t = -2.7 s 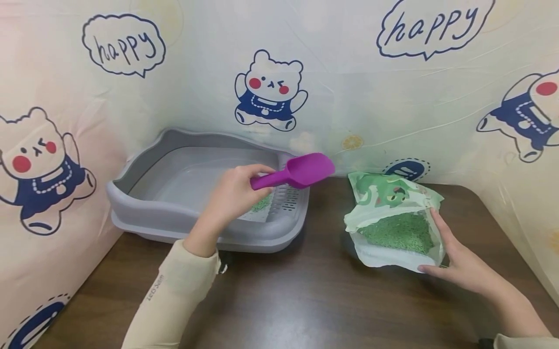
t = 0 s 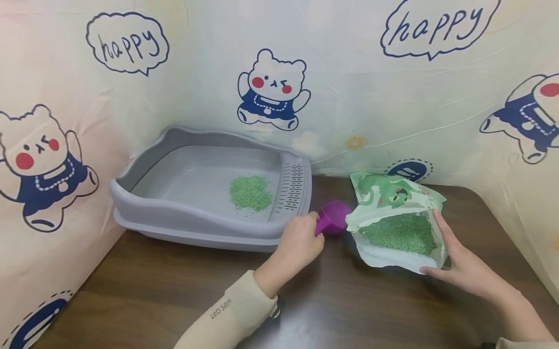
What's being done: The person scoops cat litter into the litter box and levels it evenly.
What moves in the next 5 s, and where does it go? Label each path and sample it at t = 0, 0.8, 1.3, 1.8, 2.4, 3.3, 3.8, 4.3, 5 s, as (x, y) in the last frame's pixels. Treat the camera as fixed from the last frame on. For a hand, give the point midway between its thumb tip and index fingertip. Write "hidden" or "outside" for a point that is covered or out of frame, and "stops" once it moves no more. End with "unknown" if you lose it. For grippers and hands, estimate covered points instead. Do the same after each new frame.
purple plastic scoop: (325, 223) (333, 226) (330, 236) stops
left hand: (311, 230) (322, 233) (324, 233) (349, 235) (347, 234) (328, 225) (335, 220) (345, 228) (343, 223)
right hand: (419, 242) (423, 244) (431, 247) (436, 261) (443, 256) (452, 253) (456, 244) (456, 240) (456, 246)

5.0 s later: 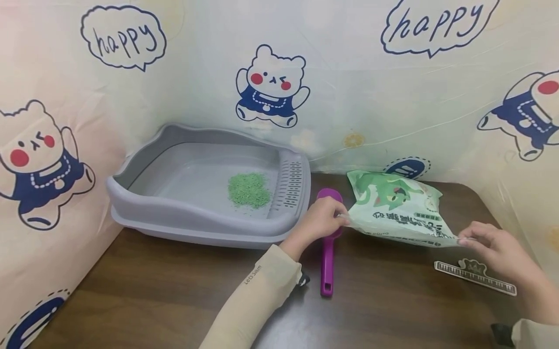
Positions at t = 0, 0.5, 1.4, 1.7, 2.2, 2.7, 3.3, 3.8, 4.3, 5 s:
left hand: (342, 221) (341, 218) (378, 240) (376, 235) (373, 235) (372, 234) (369, 233) (366, 233) (357, 230) (351, 223)
right hand: (453, 243) (454, 241) (454, 238) (453, 237) (412, 236) (396, 240) (394, 242) (402, 244) (410, 243) (440, 242)

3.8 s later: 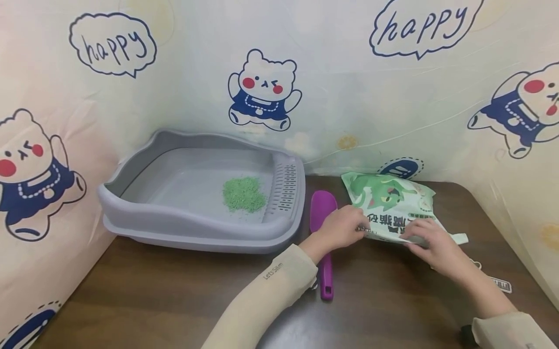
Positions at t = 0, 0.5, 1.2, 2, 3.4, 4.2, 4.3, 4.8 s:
long white bag sealing clip: (475, 273) (475, 273) (475, 273) (475, 273) (468, 270) (470, 254) (471, 251) (483, 247)
left hand: (361, 234) (352, 231) (346, 225) stops
right hand: (397, 244) (405, 243) (434, 241) (447, 238) (462, 267) (467, 261) (471, 260) (484, 252)

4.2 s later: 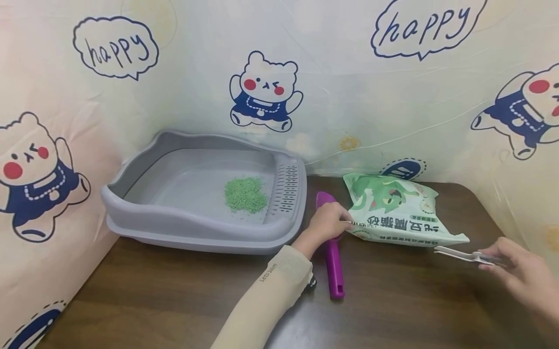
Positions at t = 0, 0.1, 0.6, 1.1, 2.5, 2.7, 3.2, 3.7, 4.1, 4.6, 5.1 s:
long white bag sealing clip: (472, 257) (473, 255) (484, 250) (484, 248) (446, 239) (436, 237) (420, 234) (411, 233) (401, 232) (395, 231) (394, 232)
right hand: (469, 264) (473, 262) (486, 255) (489, 251) (450, 242) (444, 241) (433, 238) (422, 237) (410, 236) (400, 235) (400, 234)

